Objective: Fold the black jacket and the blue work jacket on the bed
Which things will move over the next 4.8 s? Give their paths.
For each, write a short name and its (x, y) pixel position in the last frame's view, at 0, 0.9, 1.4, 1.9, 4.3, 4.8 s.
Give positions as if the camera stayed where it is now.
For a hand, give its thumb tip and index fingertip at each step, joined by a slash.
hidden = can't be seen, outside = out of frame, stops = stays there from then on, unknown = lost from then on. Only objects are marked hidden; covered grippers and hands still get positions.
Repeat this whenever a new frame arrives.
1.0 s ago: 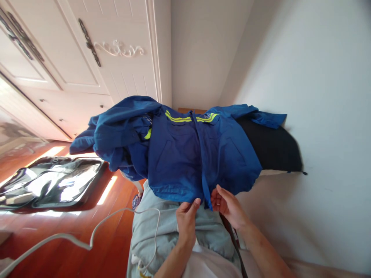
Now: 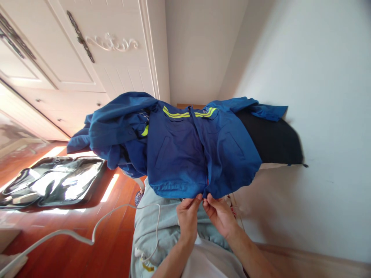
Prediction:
blue work jacket with reflective chest stripes: (200, 147) (200, 146) (200, 144) (200, 144) (193, 131) (193, 140)
left hand: (201, 196)/(202, 203) (206, 189)/(208, 196) (199, 177)/(200, 189) (202, 177)/(204, 188) (186, 122)/(191, 133) (180, 109)/(183, 107)
right hand: (206, 197)/(208, 193) (207, 185)/(200, 185) (204, 178)/(200, 182) (206, 175)/(201, 176) (211, 155)/(205, 161) (194, 106)/(193, 104)

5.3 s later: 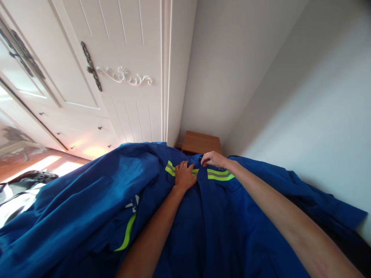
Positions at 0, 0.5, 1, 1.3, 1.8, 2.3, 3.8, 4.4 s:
blue work jacket with reflective chest stripes: (203, 220) (205, 220) (208, 214) (207, 213) (206, 213) (205, 213) (206, 210) (207, 219)
left hand: (197, 172)/(194, 166) (193, 172)/(194, 166) (192, 171)/(194, 167) (195, 170)/(195, 165) (193, 168)/(194, 170) (194, 164)/(195, 162) (197, 166)/(200, 167) (198, 166)/(198, 165)
right hand: (203, 164)/(201, 166) (197, 168)/(197, 168) (203, 169)/(199, 169) (202, 170)/(199, 170) (203, 170)/(199, 170) (203, 169)/(200, 169) (202, 168)/(199, 166) (202, 165)/(200, 157)

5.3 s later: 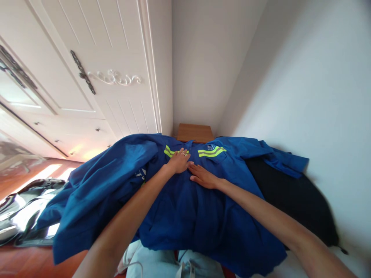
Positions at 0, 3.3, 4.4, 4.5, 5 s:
blue work jacket with reflective chest stripes: (198, 197) (204, 198) (203, 187) stops
left hand: (192, 163)/(191, 156) (116, 119)/(104, 123) (218, 151)/(209, 145) stops
right hand: (190, 178)/(185, 168) (237, 143)/(239, 139) (255, 148)/(257, 144) (263, 145)/(266, 143) (323, 135)/(312, 134)

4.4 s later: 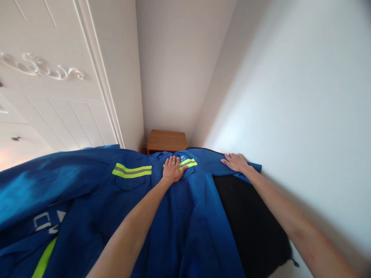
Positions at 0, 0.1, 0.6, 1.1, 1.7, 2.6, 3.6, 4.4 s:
blue work jacket with reflective chest stripes: (168, 212) (166, 213) (164, 214) (165, 213) (165, 212) (165, 213) (144, 267) (152, 231)
right hand: (222, 160)/(225, 155) (230, 158)/(232, 154) (276, 151)/(267, 148) (290, 149)/(290, 156) (218, 158)/(216, 153) (283, 162)/(271, 147) (193, 167)/(186, 148) (183, 182)/(184, 170)

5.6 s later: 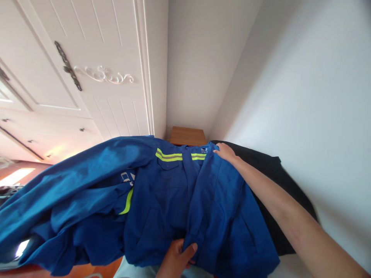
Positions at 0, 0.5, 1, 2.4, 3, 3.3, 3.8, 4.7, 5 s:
blue work jacket with reflective chest stripes: (190, 198) (190, 197) (190, 196) (192, 181) (191, 184) (191, 183) (190, 185) stops
right hand: (214, 151)/(215, 148) (217, 147)/(217, 146) (203, 145)/(205, 143) (210, 138)/(209, 137) (210, 135)/(212, 140) (207, 138)/(210, 138) (210, 137)/(210, 139) (209, 141)/(211, 140) (212, 141)/(213, 141)

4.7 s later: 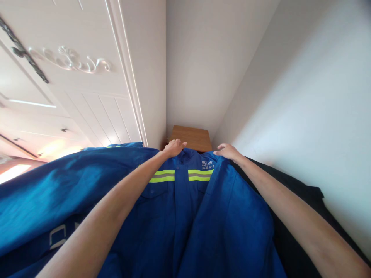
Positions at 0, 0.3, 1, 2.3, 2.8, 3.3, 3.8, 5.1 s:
blue work jacket with reflective chest stripes: (184, 218) (184, 219) (184, 216) (179, 231) (177, 239) (180, 239) (182, 236) outside
left hand: (187, 143)/(182, 146) (210, 165)/(210, 156) (205, 166)/(196, 156) (204, 157)/(201, 158) (226, 160)/(220, 166) (223, 152)/(221, 154) (218, 148)/(218, 151) (162, 198)/(163, 178)
right hand: (213, 153)/(216, 150) (218, 152)/(219, 152) (209, 157)/(210, 154) (232, 164)/(231, 166) (234, 175)/(242, 185) (247, 189)/(256, 192) (249, 188)/(255, 194) outside/(161, 257)

